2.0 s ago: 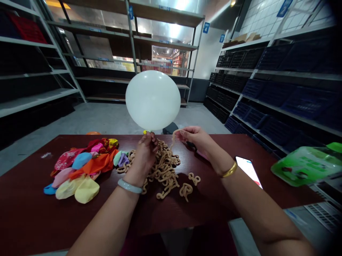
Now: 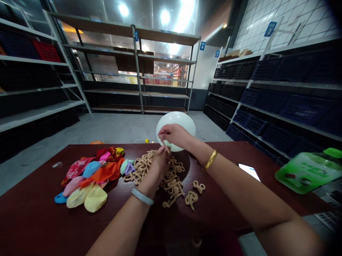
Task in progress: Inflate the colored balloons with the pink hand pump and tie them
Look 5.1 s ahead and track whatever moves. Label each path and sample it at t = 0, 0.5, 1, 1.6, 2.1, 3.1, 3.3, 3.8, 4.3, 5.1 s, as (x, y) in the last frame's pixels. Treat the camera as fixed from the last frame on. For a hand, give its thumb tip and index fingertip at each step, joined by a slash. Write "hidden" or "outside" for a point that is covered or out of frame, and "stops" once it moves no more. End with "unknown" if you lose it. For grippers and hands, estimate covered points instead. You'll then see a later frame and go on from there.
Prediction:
large inflated pale mint balloon: (176, 127) (167, 120) (155, 113) (168, 124) (172, 128) (168, 127) (178, 127) (172, 124) (173, 120) (172, 123)
short piece of tan cord: (162, 144) (161, 146) (158, 147) (167, 150) (172, 155) (175, 157) stops
left hand: (172, 148)/(169, 151) (169, 147)/(163, 150) (167, 147)/(162, 148) (169, 145)/(169, 150) (172, 150)/(174, 153) (172, 153)/(175, 154) stops
right hand: (160, 138)/(157, 138) (167, 151)/(167, 155) unknown

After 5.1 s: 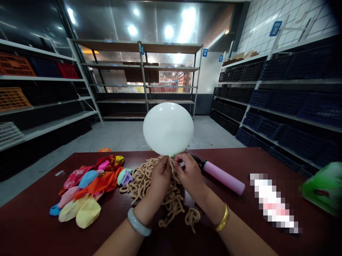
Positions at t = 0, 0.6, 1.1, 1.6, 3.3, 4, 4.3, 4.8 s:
large inflated pale mint balloon: (168, 129) (166, 125) (160, 133) (165, 130) hidden hidden hidden hidden
mint green balloon: (121, 176) (121, 176) (121, 176) (121, 176) (116, 165) (157, 145) (166, 147) (159, 153)
pink hand pump: (220, 176) (220, 176) (220, 176) (220, 176) (220, 176) (217, 173) (215, 172) (213, 170)
short piece of tan cord: (172, 164) (175, 163) (184, 163) (175, 161) hidden hidden hidden hidden
left hand: (172, 162)/(175, 163) (172, 161)/(174, 167) (185, 165)/(184, 173) (177, 161)/(180, 163) (151, 159)/(160, 160) (163, 152)/(157, 148) (173, 158)/(171, 157) (159, 152)/(160, 150)
right hand: (175, 161)/(175, 163) (175, 158)/(176, 159) (185, 152)/(186, 154) (174, 161)/(174, 158) (125, 151)/(131, 151) (156, 141)/(163, 142) (167, 144)/(172, 145) (204, 173)/(207, 161)

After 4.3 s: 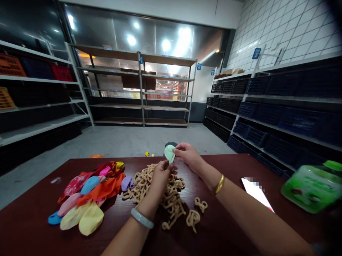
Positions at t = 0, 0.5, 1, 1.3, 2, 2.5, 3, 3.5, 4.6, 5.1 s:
mint green balloon: (169, 153) (163, 159) (141, 160) (144, 159) (155, 158) (156, 155) (157, 158) (155, 154) (151, 156) (114, 152)
pink hand pump: (212, 176) (211, 175) (184, 168) (184, 173) (186, 174) (187, 173) (186, 174) (185, 175) (180, 176) (178, 174)
left hand: (176, 163)/(173, 162) (163, 157)/(164, 156) (147, 156)/(148, 154) (149, 155)/(150, 154) (164, 157)/(163, 156) (162, 155)/(162, 154) (168, 158)/(169, 156) (159, 155)/(160, 153) (157, 155)/(157, 156) (128, 150)/(127, 152)
right hand: (172, 150)/(176, 151) (203, 177)/(205, 166) (181, 172)/(183, 160) (183, 178)/(183, 167) (185, 179)/(184, 167) (183, 178)/(183, 165) (183, 178)/(183, 166) (181, 181)/(181, 168) (180, 185)/(179, 168) (187, 183)/(180, 166)

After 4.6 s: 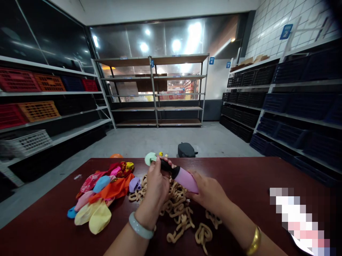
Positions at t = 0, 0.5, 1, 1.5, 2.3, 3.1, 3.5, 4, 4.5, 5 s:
mint green balloon: (151, 159) (117, 153) (146, 150) (137, 151) (144, 151) (141, 151) (126, 151) (120, 152) (129, 153) (120, 152)
pink hand pump: (188, 181) (186, 179) (186, 177) (184, 179) (185, 180) (187, 182) (185, 185) (191, 186) (184, 185) (195, 185)
left hand: (161, 157)/(161, 158) (133, 151)/(132, 153) (159, 155)/(160, 157) (150, 153)/(150, 155) (158, 157)/(160, 159) (156, 156)/(158, 159) (142, 154)/(144, 158) (142, 154)/(140, 158) (148, 156)/(147, 159) (142, 154)/(141, 158)
right hand: (188, 191)/(187, 171) (196, 189)/(189, 170) (193, 190)/(187, 166) (191, 195)/(185, 169) (189, 195)/(184, 169) (191, 193)/(185, 169) (191, 197)/(184, 173) (197, 197)/(187, 173) (192, 198)/(184, 173) (202, 195)/(190, 173)

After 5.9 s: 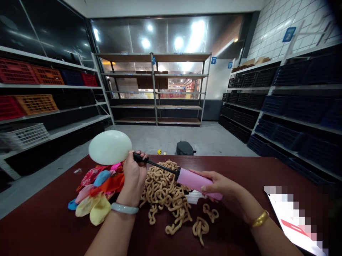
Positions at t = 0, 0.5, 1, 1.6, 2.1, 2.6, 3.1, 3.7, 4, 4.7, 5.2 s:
mint green balloon: (110, 147) (136, 148) (110, 148) (134, 148) (112, 146) (134, 146) (106, 145) (130, 145) (104, 146) (135, 144) (109, 146)
pink hand pump: (194, 182) (184, 182) (197, 182) (184, 182) (196, 182) (186, 182) (193, 184) (184, 182) (189, 184) (188, 181) (189, 184)
left hand: (136, 149)/(135, 152) (158, 155)/(157, 159) (136, 149)/(136, 152) (156, 154)/(154, 157) (140, 150)/(140, 153) (159, 155)/(158, 158) (132, 149)/(133, 152) (154, 153)/(153, 157) (134, 149)/(133, 153) (157, 155)/(157, 158) (136, 150)/(137, 153)
right hand: (201, 192)/(190, 171) (190, 192)/(183, 170) (205, 192)/(192, 171) (191, 193)/(184, 171) (204, 192)/(191, 171) (192, 193)/(184, 171) (202, 195)/(188, 173) (190, 194)/(182, 171) (196, 196)/(185, 173) (194, 192)/(185, 170) (198, 195)/(186, 173)

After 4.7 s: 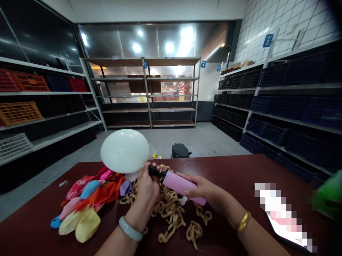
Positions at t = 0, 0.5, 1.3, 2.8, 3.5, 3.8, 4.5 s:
mint green balloon: (125, 151) (95, 155) (121, 152) (96, 154) (120, 148) (118, 152) (117, 145)
left hand: (148, 161)/(148, 164) (126, 157)/(127, 160) (149, 162)/(150, 164) (130, 158)/(130, 160) (147, 160)/(147, 164) (145, 159)/(145, 164) (144, 159)/(144, 163)

